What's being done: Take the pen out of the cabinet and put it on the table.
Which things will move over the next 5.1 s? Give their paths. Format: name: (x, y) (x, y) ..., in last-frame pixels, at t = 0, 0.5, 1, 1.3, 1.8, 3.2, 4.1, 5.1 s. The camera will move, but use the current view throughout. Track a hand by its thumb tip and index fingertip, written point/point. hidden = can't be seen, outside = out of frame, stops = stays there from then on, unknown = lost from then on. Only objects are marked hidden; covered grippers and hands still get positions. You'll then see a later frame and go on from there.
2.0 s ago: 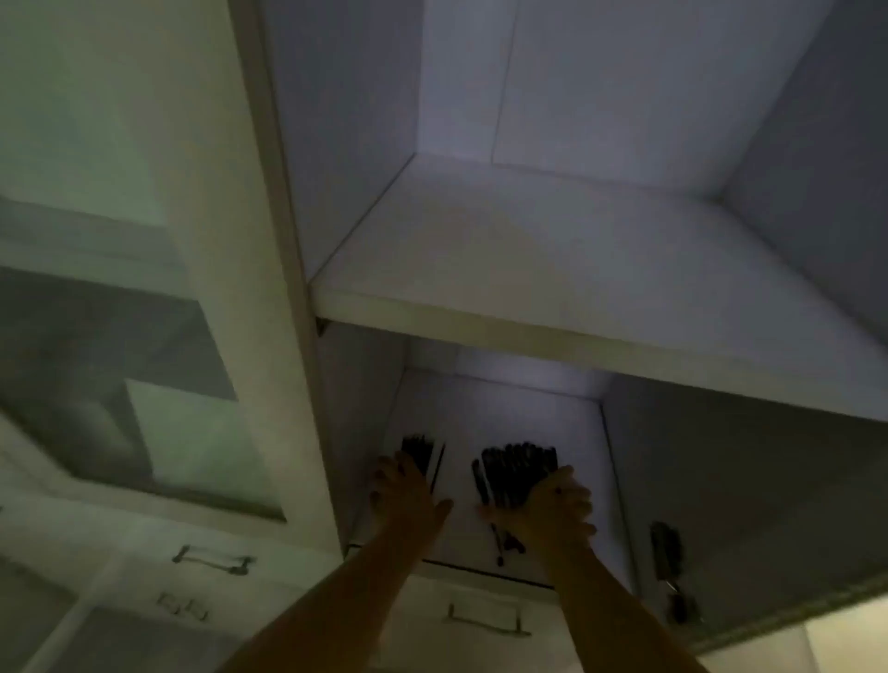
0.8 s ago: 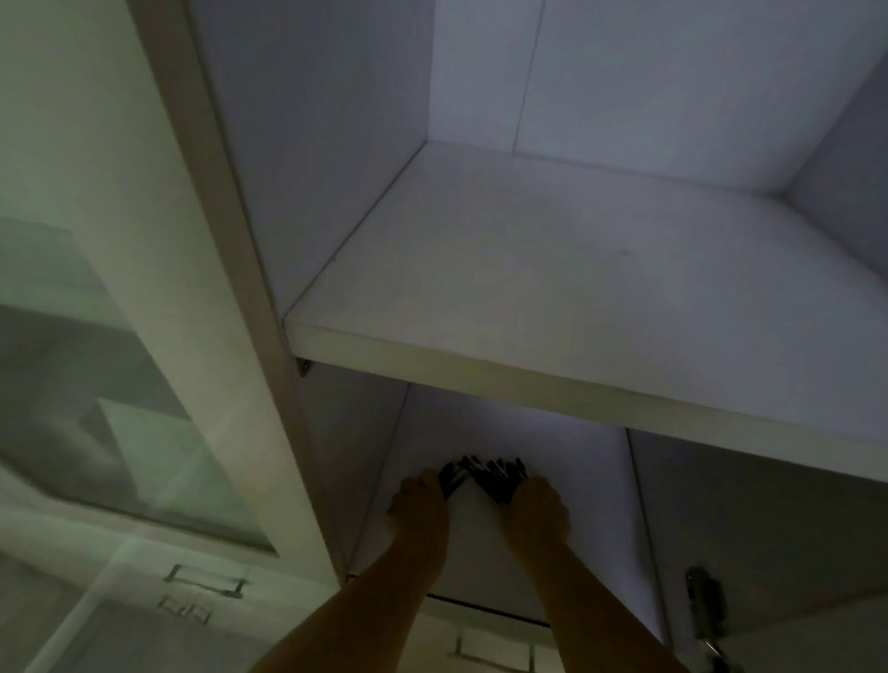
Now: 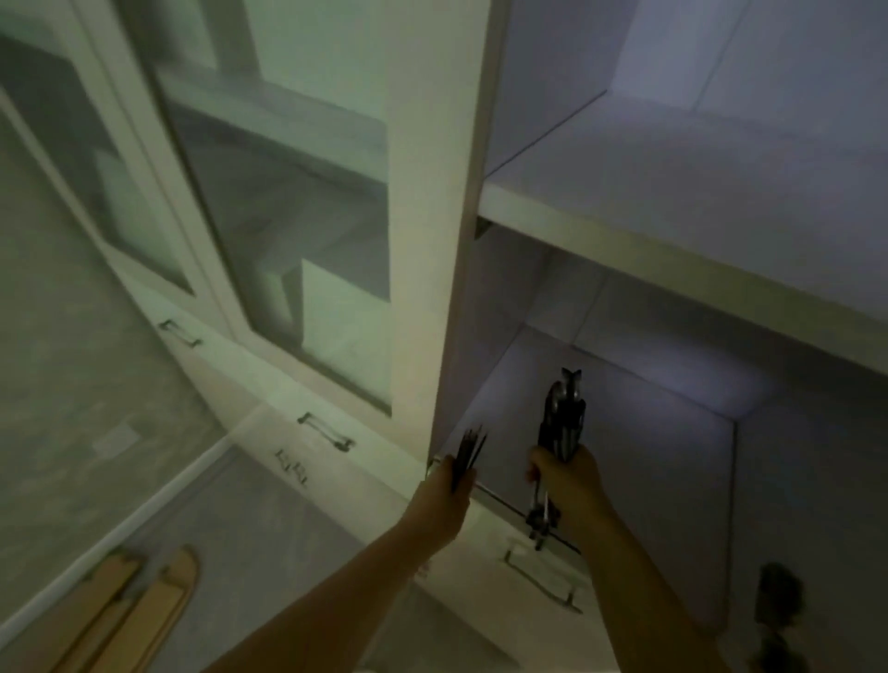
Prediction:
bunch of black gel pens: (558, 451) (292, 595) outside hidden hidden hidden hidden hidden
bunch of black ink refills: (466, 459) outside hidden hidden hidden hidden hidden hidden
left hand: (470, 471)/(468, 480) (186, 648)/(196, 662) outside unknown
right hand: (533, 457)/(533, 459) (280, 615)/(289, 593) outside outside unknown

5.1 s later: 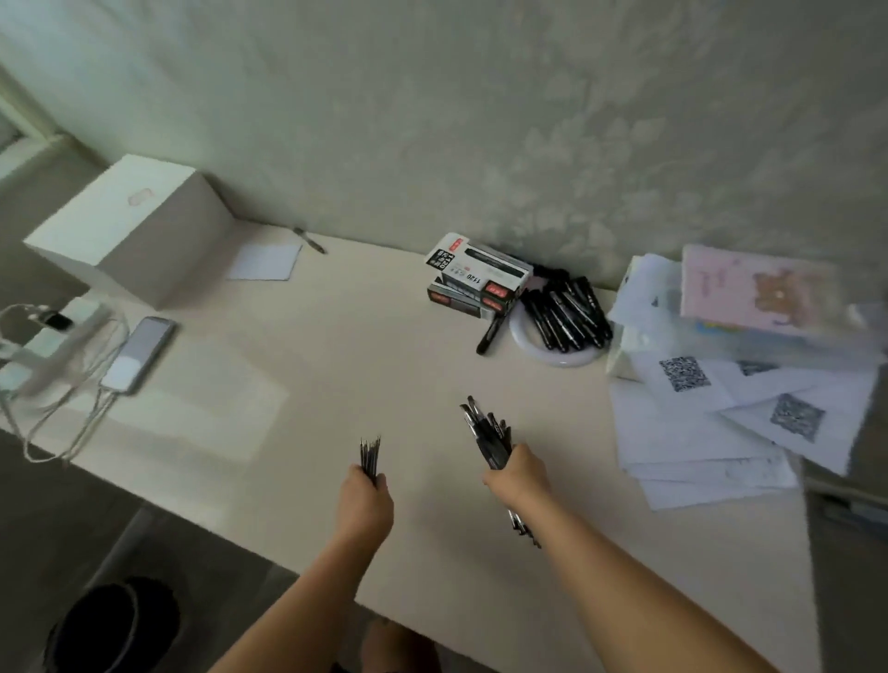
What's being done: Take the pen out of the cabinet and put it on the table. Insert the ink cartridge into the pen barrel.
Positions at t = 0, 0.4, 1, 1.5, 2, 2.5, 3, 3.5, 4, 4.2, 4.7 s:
bunch of black gel pens: (499, 462) (482, 442) (469, 431) (487, 436) (507, 452) (497, 456) stops
bunch of black ink refills: (369, 463) (378, 396) (378, 392) (354, 417) (327, 444) (317, 435) stops
clear gel pen with black grip: hidden hidden hidden hidden hidden (453, 416) (418, 387) (401, 411) (376, 397) (371, 391) (395, 406)
pen cap with black clip: hidden hidden hidden hidden hidden (442, 399) (429, 372) (423, 390) (418, 406) (437, 407) (415, 419)
left hand: (377, 475)/(371, 487) (377, 417)/(374, 416) (398, 402)/(372, 385) (395, 384)/(403, 360) (417, 410)/(427, 402) (394, 399)/(411, 389) (407, 397)/(419, 396) (407, 414)/(409, 415) (407, 403)/(388, 399) (399, 385)/(387, 386) (412, 406)/(417, 395)
right hand: (487, 474)/(501, 462) (466, 445)/(499, 434) (432, 407)/(504, 395) (453, 407)/(473, 372) (449, 421)/(449, 404) (446, 427)/(452, 428) (411, 384)/(414, 382) (409, 410)/(409, 411) (420, 401)/(415, 401) (432, 405)/(435, 410) (410, 408)/(422, 402)

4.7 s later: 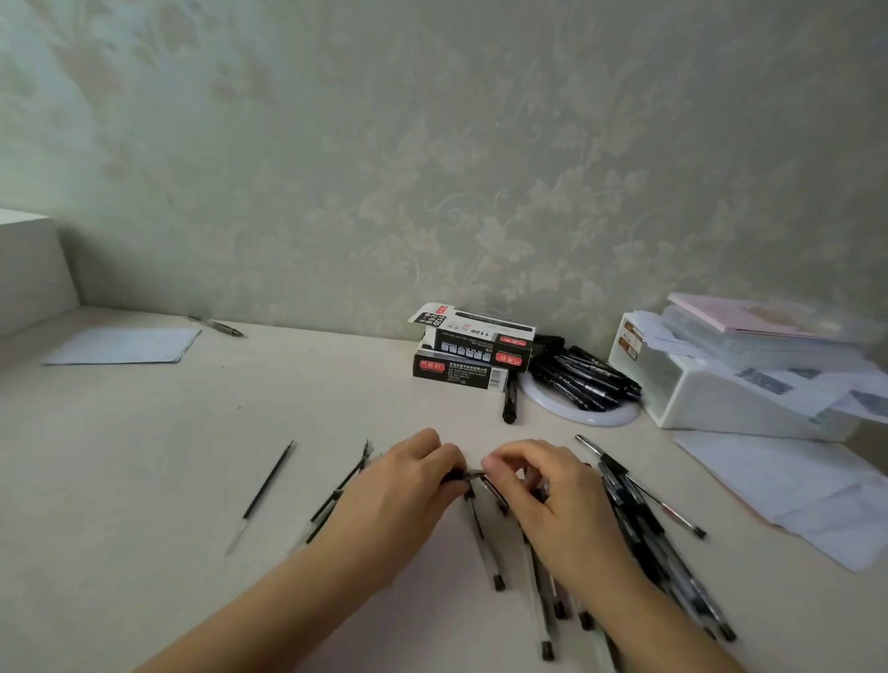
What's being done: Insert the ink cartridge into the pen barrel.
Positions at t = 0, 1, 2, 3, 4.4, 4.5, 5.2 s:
clear gel pen with black grip: (437, 483) (439, 484) (436, 484) (397, 482) (446, 472) (446, 475) (441, 482)
black ink refill: hidden hidden hidden hidden (495, 446) (503, 445) (529, 444)
left hand: (473, 472)/(467, 461) (476, 476)/(469, 479) (464, 474)/(472, 458) (422, 476)/(393, 487) (478, 467)/(462, 476) (486, 472)/(470, 479) (479, 470)/(482, 476)
right hand: (489, 460)/(487, 464) (475, 481)/(477, 466) (485, 494)/(474, 475) (634, 464)/(642, 479) (475, 458)/(466, 464) (486, 455)/(473, 466) (541, 428)/(525, 441)

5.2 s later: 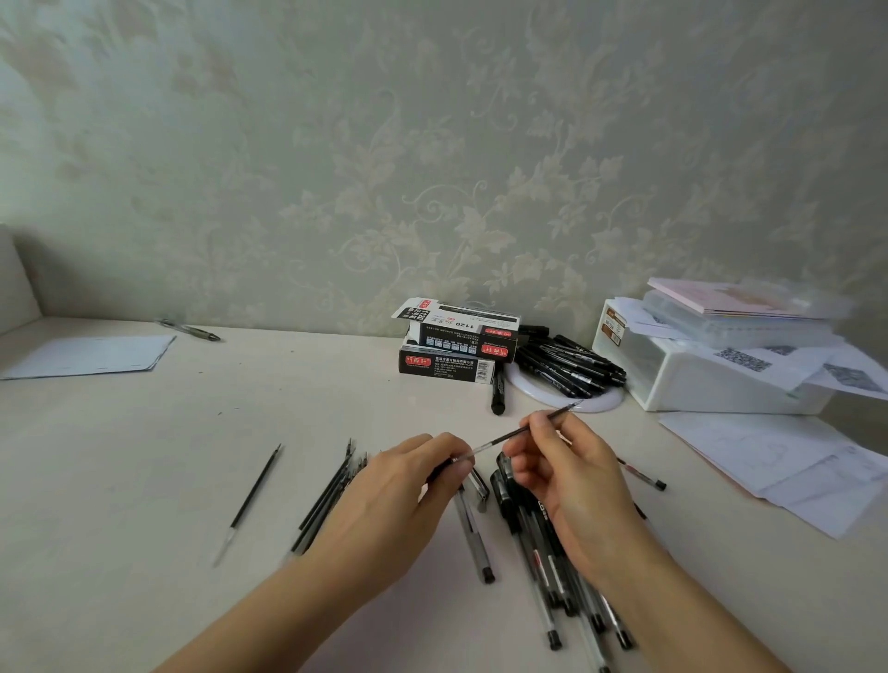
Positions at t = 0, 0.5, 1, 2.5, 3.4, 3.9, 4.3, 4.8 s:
clear gel pen with black grip: (433, 475) (424, 465) (427, 474) (439, 479) (399, 470) (394, 471) (405, 467) (408, 468)
pen cap with black clip: (479, 484) (479, 484) (479, 484) hidden (474, 474) (483, 448) (466, 460) (457, 468)
black ink refill: (519, 432) (457, 446) (463, 457) hidden hidden hidden hidden hidden
left hand: (471, 461)/(474, 466) (457, 454)/(453, 459) (460, 461)/(473, 455) (470, 475)/(473, 475) (444, 456)/(446, 458) (439, 458)/(443, 459) (447, 464)/(445, 452) (458, 461)/(455, 464)
right hand: (531, 416)/(515, 429) (470, 500)/(474, 486) (492, 448)/(492, 441) (471, 470)/(472, 479) (469, 473)/(474, 462) (490, 450)/(492, 452) (474, 467)/(467, 458) (473, 472)/(465, 461)

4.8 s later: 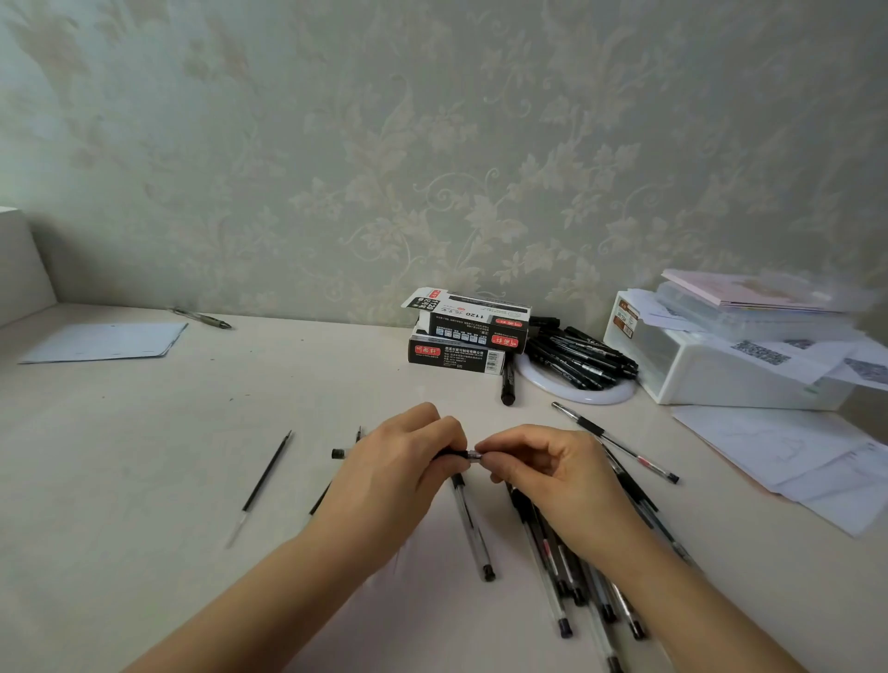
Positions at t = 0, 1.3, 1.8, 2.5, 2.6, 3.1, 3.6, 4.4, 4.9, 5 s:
clear gel pen with black grip: (419, 454) (285, 444) (318, 461) stops
clear gel pen with black grip: (470, 520) (470, 520) (492, 495) (463, 460) (446, 460) (441, 433) (370, 439) (397, 439) (438, 443) (434, 445)
pen cap with black clip: (468, 455) (296, 431) (333, 426) (342, 434) stops
pen cap with black clip: hidden (446, 453) (464, 446) (438, 392) (442, 385) (483, 422) (492, 429) (469, 474) stops
small silver pen tip cone: hidden hidden hidden hidden hidden hidden (432, 404) (470, 443) (475, 441) (479, 441)
left hand: (468, 449)/(465, 452) (278, 430)/(266, 444) (322, 423)/(312, 433) (454, 411)/(449, 422) (461, 410)/(464, 426) (468, 432)/(459, 446) (435, 411)/(413, 416) (467, 438)/(461, 433) (476, 446)/(466, 438) (471, 445)/(462, 429)
right hand: (483, 460)/(475, 449) (482, 457)/(509, 472) (480, 470)/(492, 479) (452, 443)/(469, 455) (439, 447)/(458, 459) (471, 426)/(472, 422) (488, 432)/(500, 431) (477, 436)/(474, 450) (471, 451)/(465, 440) (469, 455)/(466, 432)

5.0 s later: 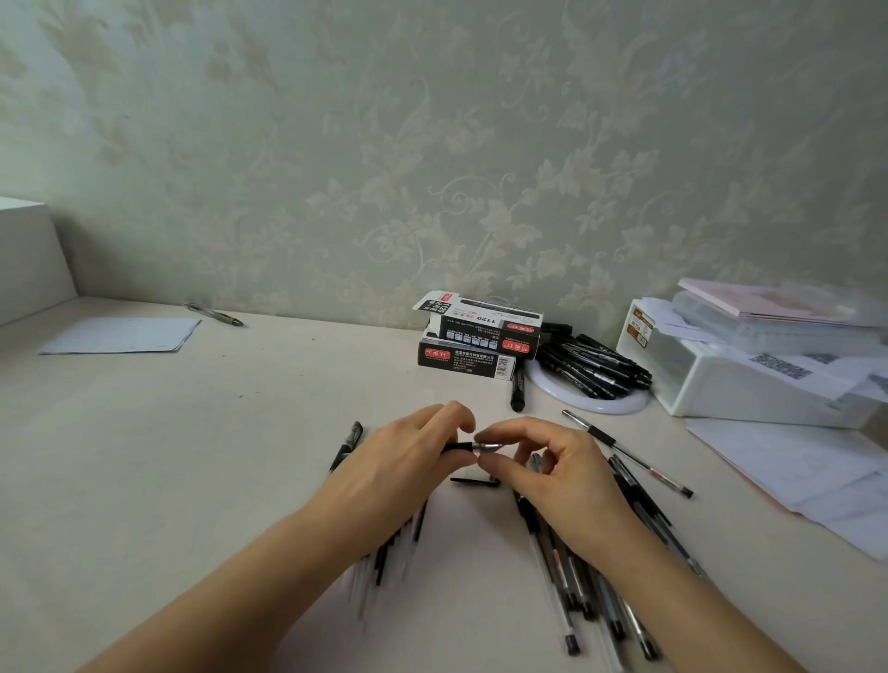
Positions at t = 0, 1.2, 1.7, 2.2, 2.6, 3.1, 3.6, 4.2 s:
clear gel pen with black grip: (444, 448) (444, 449) (402, 439) (404, 443) (417, 444) (433, 431) (408, 438) (420, 464)
thin ink refill: hidden hidden (464, 417) (468, 424) (485, 418) (599, 395) hidden hidden
small silver pen tip cone: (488, 447) (492, 441) (486, 468) (464, 492) stops
left hand: (480, 450)/(471, 434) (478, 454)/(473, 434) (448, 427)/(465, 409) (451, 430)/(467, 416) (471, 426)/(494, 411) (453, 423)/(461, 401) (427, 426)/(420, 437) (425, 475)/(411, 481)
right hand: (478, 460)/(475, 437) (489, 449)/(481, 436) (485, 467)/(476, 465) (467, 480)/(437, 468) (479, 425)/(465, 428) (611, 373)/(602, 379) (635, 455)/(635, 467) (563, 412)/(557, 420)

